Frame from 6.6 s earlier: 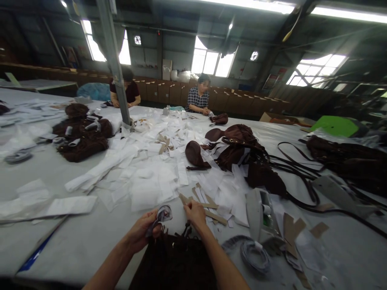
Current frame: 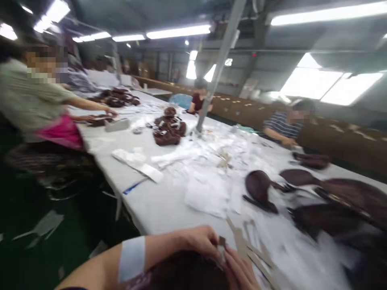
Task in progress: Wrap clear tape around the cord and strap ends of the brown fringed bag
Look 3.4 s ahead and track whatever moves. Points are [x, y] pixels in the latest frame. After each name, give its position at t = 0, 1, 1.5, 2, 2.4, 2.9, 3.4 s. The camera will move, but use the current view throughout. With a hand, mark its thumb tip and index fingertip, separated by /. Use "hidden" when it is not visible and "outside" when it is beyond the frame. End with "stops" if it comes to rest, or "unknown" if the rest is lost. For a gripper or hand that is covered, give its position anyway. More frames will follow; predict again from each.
brown fringed bag: [187, 272] outside outside outside outside stops
left hand: [230, 265]/[224, 266] [229, 263]/[225, 271] [235, 263]/[228, 273] [231, 263]/[226, 273] [234, 270]/[229, 276] [231, 263]/[235, 268] [228, 259]/[232, 274]

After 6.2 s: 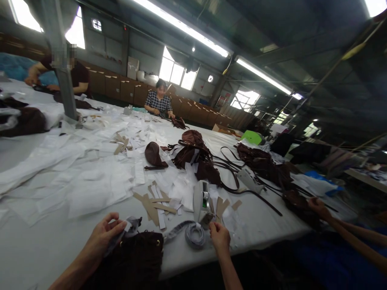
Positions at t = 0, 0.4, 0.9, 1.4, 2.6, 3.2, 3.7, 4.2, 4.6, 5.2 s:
brown fringed bag: [132, 261] [131, 267] [118, 277] [103, 289] [116, 270] [116, 271] [115, 272] [111, 278] [121, 269] [120, 276]
piece of clear tape: [209, 219] [173, 232] [131, 227] [129, 221] [122, 216] [123, 217] [129, 219] [122, 226] [110, 233] hidden
left hand: [128, 220]/[118, 218] [131, 217]/[122, 217] [130, 221]/[121, 220] [128, 217]/[122, 211] [120, 218]/[110, 220] [122, 221]/[115, 220] [128, 224]/[125, 223] [118, 230]/[114, 225] [103, 230]/[107, 220] [107, 230]/[116, 250]
right hand: [210, 222]/[209, 227] [180, 231]/[180, 233] [132, 227]/[137, 235] [128, 223]/[133, 229] [120, 227]/[120, 218] [123, 224]/[121, 218] [120, 233]/[120, 223] [104, 250]/[112, 224] [87, 279]/[96, 247] [123, 241]/[116, 245]

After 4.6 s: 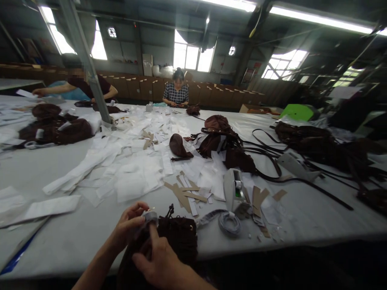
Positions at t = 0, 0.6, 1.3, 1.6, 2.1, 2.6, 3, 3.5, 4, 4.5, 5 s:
brown fringed bag: [163, 250] [163, 254] [162, 249] [160, 259] [155, 261] [158, 259] [160, 262] [153, 256] [156, 241] [158, 258] [157, 256]
white wrapping paper sheet: hidden hidden hidden hidden hidden hidden hidden hidden [134, 186] [154, 203] hidden
left hand: [145, 215]/[146, 206] [148, 215]/[158, 233] [167, 223]/[166, 235] [164, 234]/[166, 243] [164, 235]/[172, 241] [173, 246]/[169, 254] [165, 251]/[167, 243] [123, 243]/[115, 259] [130, 185]/[126, 184] [158, 198]/[159, 198] [176, 213]/[175, 214]
right hand: [138, 253]/[141, 228] [162, 225]/[157, 228] [161, 216]/[164, 217] [163, 215]/[164, 217] [173, 206]/[171, 209] [166, 226]/[170, 241] [169, 218]/[173, 225] [164, 226]/[166, 233] [164, 231]/[167, 237] [160, 234]/[164, 242] [159, 236]/[162, 249]

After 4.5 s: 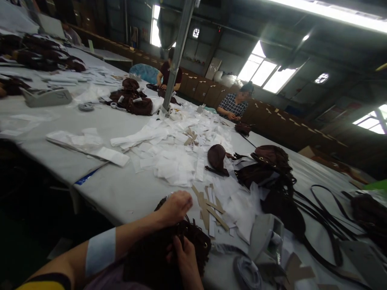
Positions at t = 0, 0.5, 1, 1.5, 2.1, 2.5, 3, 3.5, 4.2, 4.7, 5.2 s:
white wrapping paper sheet: [180, 201] hidden hidden hidden [150, 233] [168, 265] [173, 256] [180, 257] [174, 241] [171, 249] [170, 246]
left hand: [185, 199]/[185, 199] [193, 223]/[190, 223] [193, 221]/[189, 223] unknown
right hand: [175, 234]/[172, 242] [173, 235]/[169, 248] [175, 240]/[169, 242] [180, 238]/[174, 241] [180, 238]/[179, 240] [189, 238]/[188, 235] [182, 247]/[183, 242] [184, 253]/[181, 257] [174, 248]/[170, 251] [178, 238]/[175, 247] [175, 234]/[174, 243]

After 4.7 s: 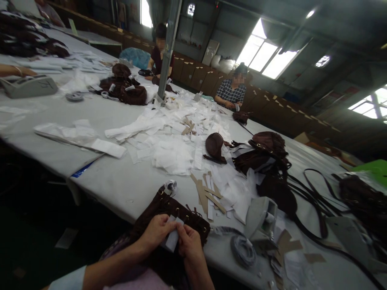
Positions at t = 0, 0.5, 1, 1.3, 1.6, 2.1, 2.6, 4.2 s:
brown fringed bag: [167, 238] [168, 238] [168, 237] [168, 237] [168, 236] [167, 237] [168, 240] [169, 230]
left hand: [179, 222]/[173, 228] [173, 225]/[174, 228] [174, 224]/[176, 219] [173, 224]/[175, 217] [175, 220]/[177, 217] [175, 232]/[179, 222] [178, 226]/[179, 221] [175, 229]/[173, 228]
right hand: [179, 222]/[177, 230] [177, 219]/[176, 228] [176, 217]/[176, 226] [176, 217]/[174, 223] [177, 216]/[178, 225] [178, 216]/[180, 227] [181, 216]/[181, 227] unknown

